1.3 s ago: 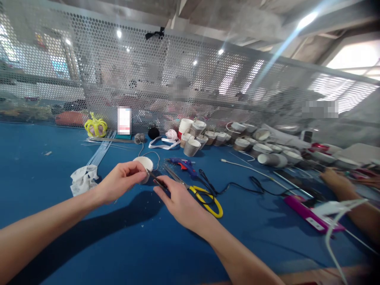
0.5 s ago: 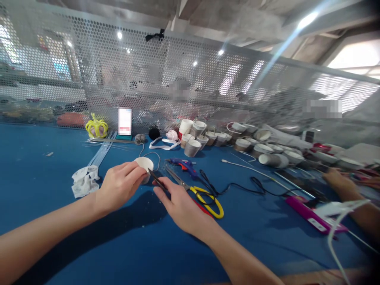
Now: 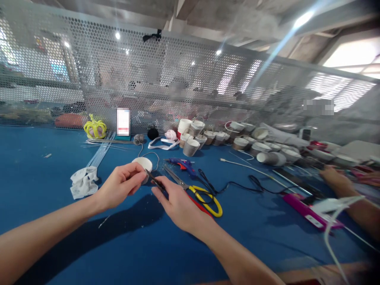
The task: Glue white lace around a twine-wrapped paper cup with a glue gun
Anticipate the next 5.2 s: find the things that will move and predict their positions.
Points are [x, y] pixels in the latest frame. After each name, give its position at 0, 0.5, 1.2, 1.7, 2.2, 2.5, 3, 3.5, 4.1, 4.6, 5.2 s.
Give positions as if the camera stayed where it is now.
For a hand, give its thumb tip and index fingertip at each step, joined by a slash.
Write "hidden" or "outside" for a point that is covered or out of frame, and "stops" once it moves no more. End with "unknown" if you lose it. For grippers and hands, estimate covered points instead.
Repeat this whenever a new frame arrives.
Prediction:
small black snips: [157, 183] [159, 184] [159, 182] [159, 181] [157, 181] [159, 182] [158, 181] [158, 183] [177, 162] [163, 147] [154, 142]
thin silver wire: [123, 198] [120, 206] [124, 196] [126, 196] [147, 176] [147, 177] [148, 176] [148, 178] [134, 158] [143, 166] [144, 166]
left hand: [146, 173]/[144, 182] [147, 178]/[145, 184] [147, 176]/[143, 183] [149, 174]/[146, 183] [148, 175]/[144, 183] [148, 178]/[143, 183] [148, 176]/[147, 183] [151, 175]/[145, 182] [138, 160]/[143, 163] [148, 167]/[150, 178] [149, 168]/[152, 180]
right hand: [152, 187]/[149, 184] [153, 190]/[150, 181] [154, 188]/[152, 184] [154, 186]/[153, 184] [155, 186]/[155, 183] [154, 189]/[152, 180] [153, 187]/[153, 182] [153, 189]/[152, 182] [170, 161]/[170, 158] [163, 149]/[162, 147] [145, 156]/[144, 156]

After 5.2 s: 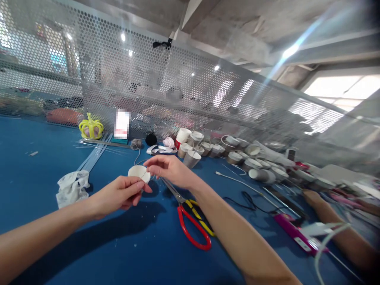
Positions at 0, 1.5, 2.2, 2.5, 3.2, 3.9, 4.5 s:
thin silver wire: [143, 177] [147, 188] [146, 193] [125, 190] [129, 190] [150, 185] [150, 187]
left hand: [150, 182]/[151, 194] [140, 191]/[140, 197] [143, 194]/[137, 210] [133, 192]/[138, 198] [142, 189]/[142, 199] [152, 189]/[150, 197] [152, 189]/[152, 197]
right hand: [145, 166]/[142, 165] [149, 185]/[154, 189] [148, 192]/[151, 197] [147, 188]/[152, 193] [151, 184]/[154, 190] [155, 180]/[157, 185] [157, 178]/[159, 183]

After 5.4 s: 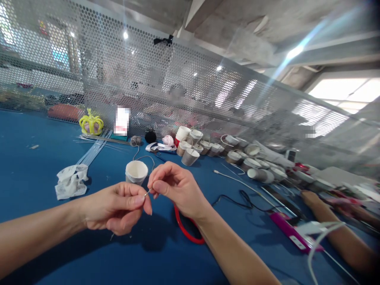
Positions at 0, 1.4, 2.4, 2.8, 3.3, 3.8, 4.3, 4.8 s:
thin silver wire: [135, 207] [138, 205] [146, 181] [145, 183] [138, 198] [137, 203] [137, 203] [144, 192]
left hand: [145, 195]/[148, 210] [146, 196]/[149, 210] [147, 191]/[148, 193] [150, 193]/[150, 197] [149, 190]/[147, 198] [149, 192]/[149, 201] [150, 188]/[151, 196] [149, 187]/[150, 198]
right hand: [153, 184]/[157, 184] [151, 183]/[154, 182] [149, 172]/[150, 175] [150, 172]/[152, 178] [148, 173]/[150, 176] [151, 173]/[152, 175] [150, 170]/[151, 172] [155, 164]/[154, 168]

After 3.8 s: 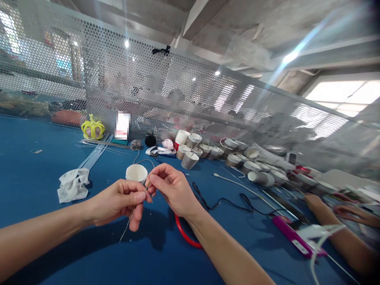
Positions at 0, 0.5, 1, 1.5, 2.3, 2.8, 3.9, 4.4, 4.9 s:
thin silver wire: [137, 205] [137, 205] [144, 194] [143, 189] [146, 184] stops
left hand: [148, 194]/[148, 203] [149, 190]/[150, 199] [148, 189]/[149, 200] [150, 192]/[147, 203] [151, 195]/[146, 201] [146, 190]/[145, 197] [146, 193]/[143, 200] [142, 188]/[145, 194] [143, 189]/[144, 198]
right hand: [150, 176]/[151, 177] [149, 173]/[150, 175] [154, 167]/[153, 171] [146, 176]/[148, 181] [147, 178]/[149, 180] [148, 176]/[149, 180] [151, 171]/[152, 176] stops

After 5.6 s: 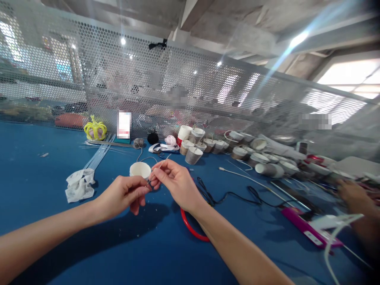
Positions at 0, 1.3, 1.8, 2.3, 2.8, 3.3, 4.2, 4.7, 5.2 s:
right hand: [152, 169]/[152, 171] [153, 167]/[154, 171] [153, 169]/[155, 169] [151, 171]/[150, 176] [159, 161]/[156, 164] [159, 162]/[155, 166] [146, 177]/[150, 178] [145, 181]/[147, 182] [147, 174]/[150, 176]

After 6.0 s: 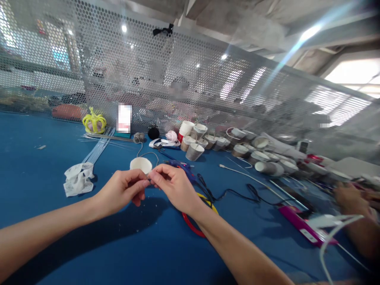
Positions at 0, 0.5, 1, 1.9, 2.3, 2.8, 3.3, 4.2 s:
thin silver wire: [149, 180] [149, 180] [150, 179] [152, 175] [151, 178] [151, 178] [156, 176] [166, 179]
twine-wrapped paper cup: [141, 169] [141, 169] [141, 169] [141, 169] [141, 169] [141, 169] [141, 169] [124, 152]
left hand: [150, 182]/[147, 190] [152, 182]/[146, 192] [153, 181]/[146, 190] [153, 182]/[148, 188] [152, 187]/[145, 196] [152, 188]/[147, 196] [155, 186]/[147, 198] [123, 157]/[122, 159]
right hand: [149, 172]/[150, 181] [150, 173]/[151, 182] [151, 170]/[151, 178] [160, 160]/[159, 165] [152, 169]/[157, 169] [159, 162]/[156, 168] [170, 154]/[165, 161] [174, 152]/[168, 160]

